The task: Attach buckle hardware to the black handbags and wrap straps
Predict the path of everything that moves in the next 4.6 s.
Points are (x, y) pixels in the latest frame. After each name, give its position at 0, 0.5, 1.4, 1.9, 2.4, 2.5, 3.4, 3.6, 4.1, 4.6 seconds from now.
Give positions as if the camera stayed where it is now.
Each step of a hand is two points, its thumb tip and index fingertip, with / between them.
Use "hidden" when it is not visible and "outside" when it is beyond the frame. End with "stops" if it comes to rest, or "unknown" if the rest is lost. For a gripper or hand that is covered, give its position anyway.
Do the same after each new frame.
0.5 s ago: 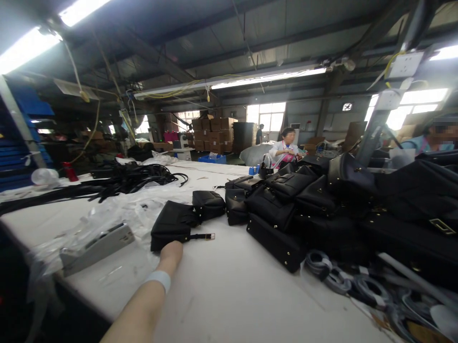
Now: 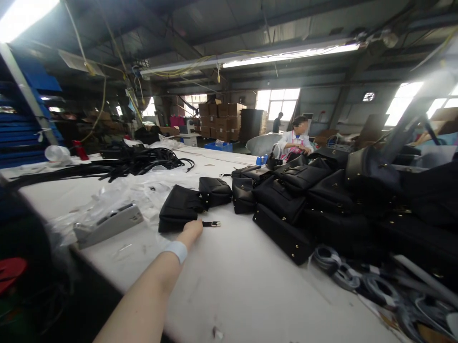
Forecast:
black handbag with gold clasp: (180, 209) (213, 272) outside outside outside outside outside outside outside outside
left hand: (204, 227)/(200, 224) (248, 307)/(253, 308) outside/(217, 327) outside outside outside outside outside outside (229, 295)/(228, 285)

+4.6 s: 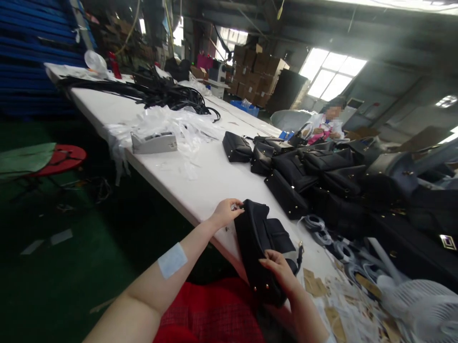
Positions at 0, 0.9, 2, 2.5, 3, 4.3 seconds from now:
black handbag with gold clasp: (265, 248) (266, 246) (250, 275) (238, 320) (244, 308) (253, 316)
left hand: (244, 211)/(244, 206) (245, 207)/(243, 209) (219, 235)/(220, 234) (210, 277)/(211, 275) (215, 281)/(216, 277) (259, 318)/(246, 333)
right hand: (260, 261)/(272, 266) (259, 260)/(271, 264) outside (278, 310)/(284, 289) (275, 319)/(277, 302) (279, 319)/(269, 323)

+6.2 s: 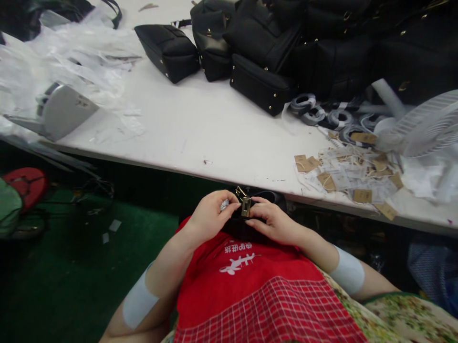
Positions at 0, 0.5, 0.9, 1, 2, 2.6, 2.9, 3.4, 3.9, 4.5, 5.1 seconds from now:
black handbag with gold clasp: (240, 217) (241, 219) (242, 218) (242, 218) (246, 215) (244, 218) (244, 216) (247, 216) (246, 218) (250, 216) (245, 211)
small wad of plastic film: (224, 204) (231, 198) (233, 198) (234, 199) (233, 200) (239, 198) (234, 200) (241, 200) (238, 199) (222, 191) (206, 182)
left hand: (237, 205)/(238, 209) (243, 199)/(245, 201) (244, 198)/(245, 201) (243, 199)/(244, 201) (241, 195)/(245, 200) (250, 196)/(249, 202) (247, 197)/(245, 203) (247, 196)/(247, 198) (252, 200)/(248, 202) (247, 207)/(250, 211) (220, 180)/(220, 176)
right hand: (248, 223)/(249, 227) (249, 223)/(250, 229) (249, 225)/(249, 229) (249, 225)/(250, 230) (249, 213)/(254, 221) (248, 218)/(247, 221) (250, 214)/(249, 217) (249, 211)/(255, 218) (250, 214)/(254, 221) (247, 213)/(250, 218) (252, 207)/(252, 205)

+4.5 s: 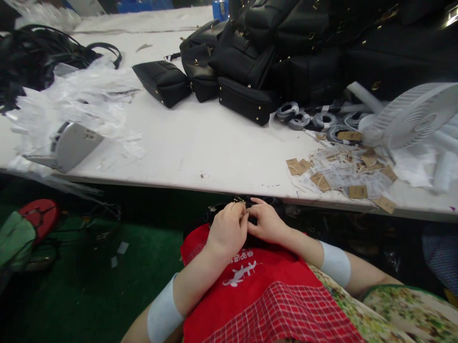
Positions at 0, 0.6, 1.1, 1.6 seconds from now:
black handbag with gold clasp: (247, 224) (242, 219) (239, 218) (244, 222)
small wad of plastic film: (217, 202) (201, 196) hidden hidden
left hand: (243, 215)/(246, 219) (213, 193)/(214, 188) (191, 211)/(193, 209) (178, 220)/(179, 221)
right hand: (245, 221)/(247, 226) (248, 215)/(249, 213) (263, 231)/(255, 209) (276, 221)/(264, 221)

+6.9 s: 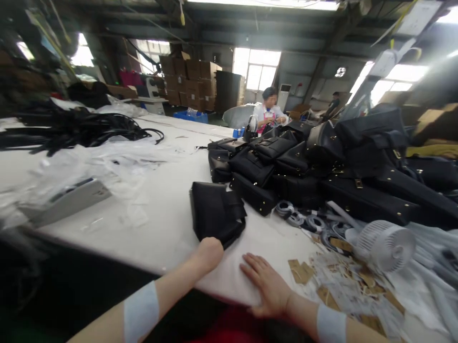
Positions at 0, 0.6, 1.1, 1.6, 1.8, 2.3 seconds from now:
black handbag with gold clasp: (217, 212) (249, 266) (243, 273) (246, 261) stops
left hand: (218, 252)/(218, 256) outside outside (230, 321)/(237, 312) (244, 317)/(245, 308) (243, 311)/(245, 316)
right hand: (255, 318)/(241, 267) (281, 335)/outside outside/(243, 284) (245, 302)/(242, 274) stops

